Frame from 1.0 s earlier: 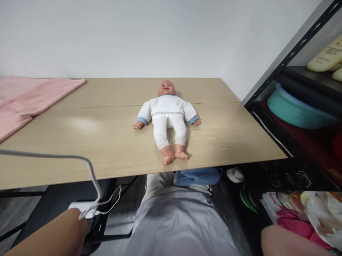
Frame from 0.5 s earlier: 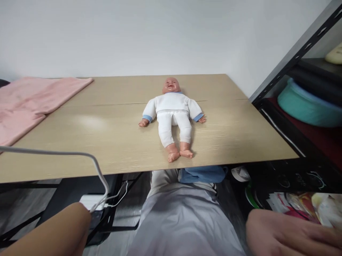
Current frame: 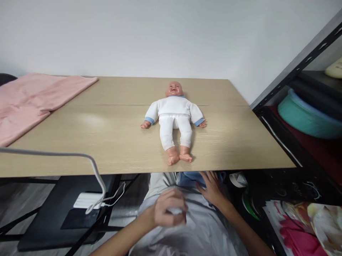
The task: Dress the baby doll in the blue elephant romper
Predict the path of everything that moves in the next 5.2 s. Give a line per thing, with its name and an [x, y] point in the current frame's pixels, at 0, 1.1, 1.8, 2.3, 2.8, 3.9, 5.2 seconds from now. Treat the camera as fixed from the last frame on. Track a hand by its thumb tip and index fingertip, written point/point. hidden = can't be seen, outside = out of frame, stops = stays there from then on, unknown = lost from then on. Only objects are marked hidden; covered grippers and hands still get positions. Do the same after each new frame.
blue elephant romper: [193, 178] [203, 195] [206, 178] [180, 146] [186, 139] [180, 136] [181, 139]
left hand: [185, 205]/[188, 202] [195, 207]/[195, 199] [203, 182]/[195, 143] [184, 105]/[182, 109] [157, 84]/[164, 101] [170, 111]/[178, 112] [171, 135]/[175, 139]
right hand: [196, 179]/[194, 172] [214, 182]/[211, 181] [203, 146]/[199, 136] [191, 110]/[187, 84] [228, 52]/[220, 79] [182, 96]/[176, 100] [182, 118]/[170, 125]

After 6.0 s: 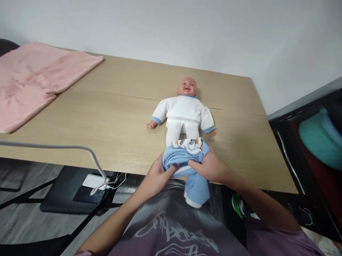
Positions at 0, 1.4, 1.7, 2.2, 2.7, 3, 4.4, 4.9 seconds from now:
blue elephant romper: [186, 161] [183, 166] [182, 162] [182, 158] [178, 158] [178, 158] [187, 158] [187, 155]
left hand: [180, 161]/[180, 154] [166, 163]/[164, 155] [167, 158]/[165, 150] [165, 153]/[164, 153] [159, 146]/[155, 145] [164, 139]/[163, 138] [188, 147]/[193, 146] [181, 152]/[190, 147]
right hand: [187, 159]/[177, 154] [179, 164]/[178, 153] [179, 162]/[180, 153] [180, 159]/[178, 150] [193, 155]/[191, 151] [195, 162]/[197, 156] [195, 170]/[201, 166] [202, 162]/[193, 162]

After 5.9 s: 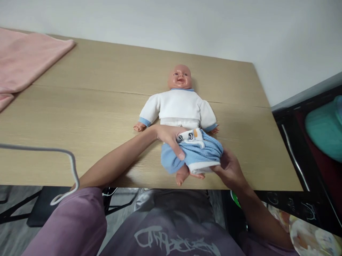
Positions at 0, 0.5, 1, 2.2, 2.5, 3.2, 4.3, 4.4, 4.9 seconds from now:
blue elephant romper: [192, 151] [196, 154] [199, 158] [196, 164] [198, 162] [198, 159] [197, 157] [195, 158] [187, 152]
baby doll in white clothes: [180, 118] [181, 120] [183, 120] [183, 121] [184, 121] [182, 120] [186, 122] [182, 117] [182, 117]
left hand: [179, 164]/[192, 155] [192, 162]/[193, 157] [200, 167]/[195, 161] [194, 169]/[203, 147] [196, 171]/[206, 147] [197, 169]/[203, 151] [195, 164]/[193, 153] [188, 162]/[189, 150] [170, 147]/[167, 144]
right hand: [205, 161]/[205, 147] [209, 160]/[207, 150] [207, 167]/[210, 163] [204, 174]/[211, 166] [209, 169]/[214, 162] [215, 160]/[210, 150] [206, 167]/[206, 153] [208, 166]/[208, 155] [203, 135]/[204, 134]

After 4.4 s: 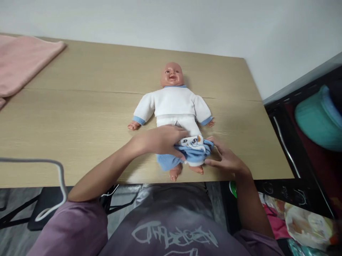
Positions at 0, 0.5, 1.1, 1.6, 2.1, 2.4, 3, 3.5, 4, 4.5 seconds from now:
blue elephant romper: [190, 152] [181, 146] [176, 139] [175, 135] [175, 134] [175, 128] [174, 128] stops
baby doll in white clothes: [175, 114] [175, 114] [175, 114] [175, 114] [175, 114] [173, 107] [172, 108] [172, 113] [172, 113] [174, 118]
left hand: [182, 156]/[183, 144] [164, 142]/[161, 139] [158, 117]/[154, 122] [156, 116]/[152, 119] [160, 113]/[155, 112] [160, 107]/[156, 110] [156, 104]/[154, 108] [156, 111]/[153, 116] [155, 104]/[152, 108] [158, 109]/[157, 113]
right hand: [202, 159]/[202, 149] [196, 130]/[198, 128] [188, 120]/[191, 119] [195, 118]/[196, 120] [185, 117]/[193, 118] [189, 107]/[193, 112] [194, 110]/[193, 108] [192, 117]/[194, 123] [196, 111]/[192, 108] [196, 112]/[196, 116]

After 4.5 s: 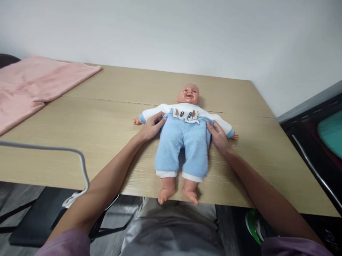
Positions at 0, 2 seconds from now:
left hand: [169, 118]/[167, 122] [167, 111]/[166, 114]
right hand: [206, 122]/[206, 127] [158, 107]/[155, 102]

